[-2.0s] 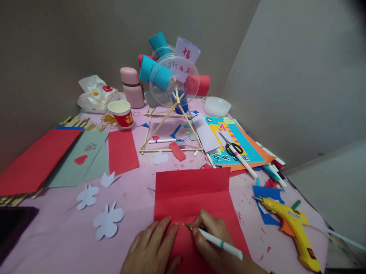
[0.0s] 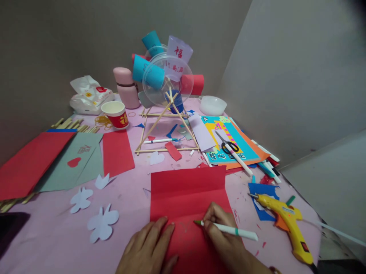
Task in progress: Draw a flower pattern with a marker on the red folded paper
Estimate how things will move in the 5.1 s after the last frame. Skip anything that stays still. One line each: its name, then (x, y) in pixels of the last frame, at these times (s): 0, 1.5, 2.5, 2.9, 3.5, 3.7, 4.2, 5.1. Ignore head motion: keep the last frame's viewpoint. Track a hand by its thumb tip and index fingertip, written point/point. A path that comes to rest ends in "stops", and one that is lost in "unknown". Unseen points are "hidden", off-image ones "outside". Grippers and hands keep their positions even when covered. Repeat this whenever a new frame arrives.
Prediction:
white marker with green tip: (226, 230) (233, 251) (231, 237) (233, 272) (221, 269) (220, 268) (219, 267) (222, 265)
right hand: (206, 223)/(207, 230) (210, 246)/(215, 254) (214, 217)/(209, 214) (205, 253)/(207, 266) (197, 251)/(195, 260) (196, 250)/(193, 258) (195, 248)/(196, 258) (197, 250)/(197, 261)

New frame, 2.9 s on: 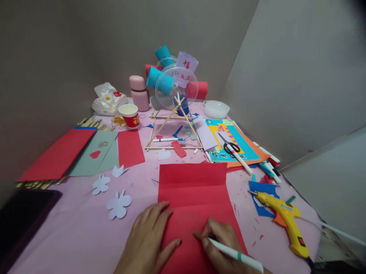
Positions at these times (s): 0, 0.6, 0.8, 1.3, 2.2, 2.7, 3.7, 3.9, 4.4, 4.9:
white marker with green tip: (229, 251) (218, 247) (218, 246) (217, 246) (219, 244) (217, 244) (231, 233) (227, 237) stops
right hand: (205, 235)/(206, 245) (198, 232)/(196, 239) (197, 230)/(194, 238) (197, 230)/(197, 238) (197, 232)/(198, 241) (195, 230)/(193, 237) (208, 225)/(210, 235) (206, 228)/(207, 237) (207, 229)/(210, 239) (208, 231)/(208, 239)

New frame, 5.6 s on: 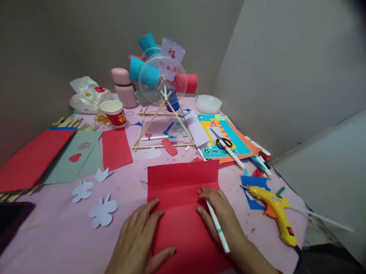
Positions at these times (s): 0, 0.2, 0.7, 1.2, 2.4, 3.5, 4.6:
white marker with green tip: (215, 218) (212, 223) (219, 232) (241, 218) (242, 219) (206, 243) (203, 242)
red folded paper: (184, 215) (185, 216) (184, 220) (180, 221) (185, 218) (185, 212) (185, 212)
left hand: (168, 244)/(162, 213) (167, 243)/(162, 217) (163, 237)/(161, 208) (135, 215)/(127, 198) (148, 229)/(158, 219) (169, 234)/(173, 217) (168, 233)/(171, 217)
right hand: (203, 205)/(199, 202) (201, 211)/(198, 209) (204, 213)/(202, 217) (216, 201)/(222, 197) (226, 202)/(225, 204) (191, 233)/(189, 239) (190, 231)/(189, 238)

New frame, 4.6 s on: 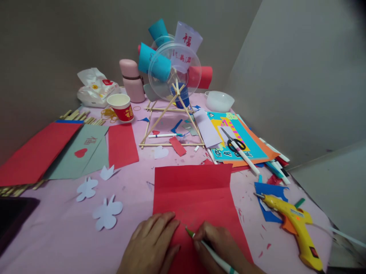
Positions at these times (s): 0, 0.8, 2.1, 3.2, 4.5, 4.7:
white marker with green tip: (213, 253) (213, 258) (223, 257) (228, 259) (230, 252) (230, 252)
right hand: (198, 239)/(197, 247) (198, 249)/(197, 255) (203, 241)/(206, 249) (206, 244)/(208, 250) (205, 233)/(211, 242) (204, 233)/(210, 241)

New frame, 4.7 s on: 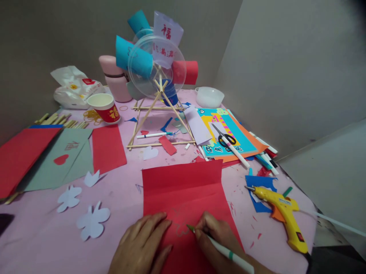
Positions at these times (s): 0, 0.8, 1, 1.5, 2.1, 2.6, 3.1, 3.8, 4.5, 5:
white marker with green tip: (221, 248) (218, 248) (217, 248) (217, 248) (218, 245) (219, 244) (217, 242) (212, 242) stops
right hand: (196, 232)/(202, 240) (194, 232)/(199, 241) (194, 232)/(198, 240) (193, 231)/(198, 239) (195, 228)/(201, 236) (195, 224)/(200, 234) (195, 223)/(197, 231) (191, 226)/(192, 231) stops

